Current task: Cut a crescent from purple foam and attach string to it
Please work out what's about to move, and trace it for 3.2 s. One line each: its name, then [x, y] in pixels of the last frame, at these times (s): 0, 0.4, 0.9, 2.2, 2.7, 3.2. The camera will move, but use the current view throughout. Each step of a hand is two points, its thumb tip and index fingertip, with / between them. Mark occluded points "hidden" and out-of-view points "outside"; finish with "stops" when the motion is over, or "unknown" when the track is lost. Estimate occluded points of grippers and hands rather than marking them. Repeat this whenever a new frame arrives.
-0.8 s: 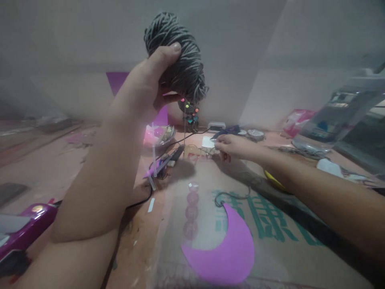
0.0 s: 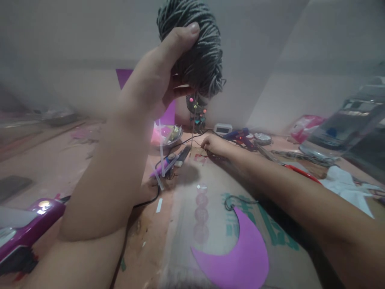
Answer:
gray yarn ball: [192, 48] [192, 48] [202, 65] [200, 103] [210, 132] [209, 136]
left hand: [195, 32]/[206, 44] [197, 34]/[205, 47] [208, 56]/[210, 61] [210, 93]/[204, 88] [210, 141]/[212, 123] [199, 139]/[205, 126]

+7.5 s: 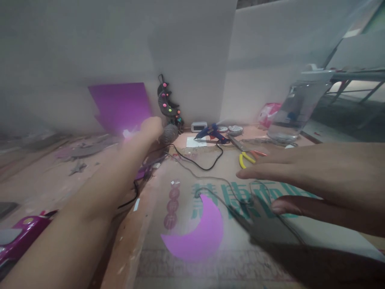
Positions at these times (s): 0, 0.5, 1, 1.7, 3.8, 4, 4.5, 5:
gray yarn ball: [168, 133] [170, 131] [173, 113] [185, 106] hidden [164, 135] stops
purple foam crescent: [205, 238] [205, 238] [205, 238] [205, 238] [205, 238] [205, 238] [212, 231] [211, 221]
left hand: [167, 133]/[166, 132] [175, 142]/[166, 131] [169, 114]/[170, 119] [169, 118]/[183, 123] [181, 142]/[178, 145] [197, 216]/[180, 215] [213, 259]/[198, 218] [201, 237]/[200, 213]
right hand: [265, 198]/[244, 181] [265, 193]/[245, 179] [227, 167]/[219, 160] [216, 131]/[214, 140] [232, 173]/[228, 169] [230, 186]/[227, 186] [237, 186]/[229, 183] [235, 184]/[230, 183]

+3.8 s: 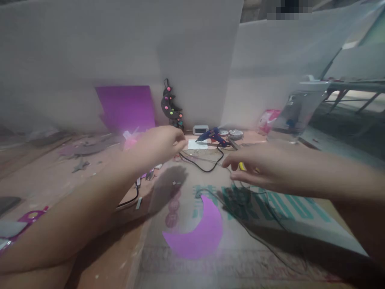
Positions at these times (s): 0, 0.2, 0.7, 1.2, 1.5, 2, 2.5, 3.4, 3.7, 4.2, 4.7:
purple foam crescent: [206, 238] [206, 238] [212, 230] [211, 220] [213, 216] [208, 214] [207, 209] [203, 189] [205, 193] [204, 192] [208, 205]
left hand: [184, 144]/[181, 146] [198, 215]/[181, 214] [212, 257]/[198, 217] [201, 236]/[200, 212] [207, 232]/[208, 209] [197, 228]/[208, 207] [200, 221]/[196, 203] [205, 181]/[197, 194] [189, 162]/[188, 178] [196, 179]/[197, 186] [199, 168]/[198, 174]
right hand: [232, 175]/[229, 171] [230, 188]/[228, 187] [236, 188]/[229, 184] [235, 186]/[230, 185] [234, 185]/[234, 185] [233, 186]/[230, 187] [232, 187]/[229, 188] [207, 172]/[211, 178] [211, 168]/[216, 179] [211, 166]/[215, 177] [216, 171]/[223, 187]

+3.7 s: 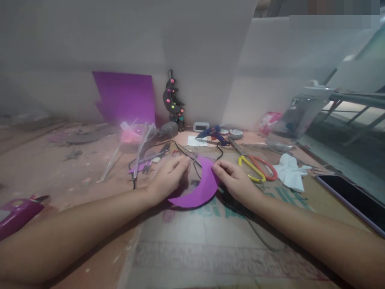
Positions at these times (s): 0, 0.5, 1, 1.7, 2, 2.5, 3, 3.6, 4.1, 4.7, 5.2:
purple foam crescent: [205, 190] [205, 189] [211, 203] [208, 214] [207, 213] [242, 203] [245, 211] [216, 196] [200, 197] [205, 198] [205, 198]
left hand: [190, 157]/[187, 174] [195, 176]/[196, 183] [201, 165]/[198, 171] [199, 166]/[200, 176] [200, 166]/[200, 176] [217, 215]/[235, 200] [222, 245]/[243, 224] [209, 184]/[210, 183] [203, 170]/[193, 178] [204, 175]/[198, 182] [205, 175]/[198, 183]
right hand: [212, 165]/[216, 177] [211, 163]/[215, 175] [219, 168]/[224, 185] [214, 171]/[222, 191] [213, 171]/[220, 191] unknown

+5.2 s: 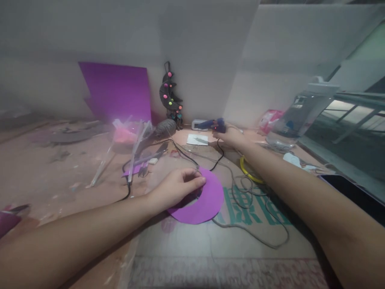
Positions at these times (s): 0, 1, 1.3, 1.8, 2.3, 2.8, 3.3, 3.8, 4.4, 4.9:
blue hot glue gun: [213, 125] [239, 179] [237, 179] [236, 179] [236, 179] [236, 179] [237, 179] [237, 178] [252, 148] [208, 126]
left hand: [207, 178]/[200, 186] [205, 179]/[197, 188] [205, 181]/[198, 188] [205, 180]/[199, 188] [205, 181]/[199, 189] [205, 182]/[199, 189] [205, 181]/[199, 188] [206, 181]/[200, 188] [207, 181]/[200, 190] [209, 187]/[202, 194]
right hand: [213, 134]/[214, 130] [226, 185]/[233, 186] [225, 184]/[233, 186] [225, 184]/[233, 186] [225, 184]/[233, 186] [225, 184]/[234, 187] [225, 183]/[233, 186] [225, 183]/[231, 185] [244, 150]/[236, 165] [206, 131]/[210, 134]

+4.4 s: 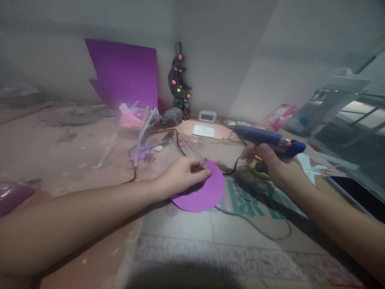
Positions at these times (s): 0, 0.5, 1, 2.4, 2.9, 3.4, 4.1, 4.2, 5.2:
gray yarn ball: [171, 117] [171, 117] [171, 117] outside [311, 73] [315, 123] [322, 149] stops
purple foam crescent: [210, 194] [211, 201] [212, 201] [210, 204] [208, 199] [209, 199] [220, 172] [234, 162] [214, 172]
blue hot glue gun: [267, 140] [217, 117] [217, 119] stops
left hand: [213, 172]/[205, 180] [215, 177]/[207, 184] [216, 178]/[208, 184] [215, 180]/[207, 185] [215, 174]/[204, 180] [214, 173]/[204, 180] [213, 155]/[205, 165] [211, 147]/[205, 158] [206, 158]/[209, 159]
right hand: [255, 142]/[244, 158] [214, 123]/[218, 126] [218, 128]/[222, 127] [279, 7]/outside unknown

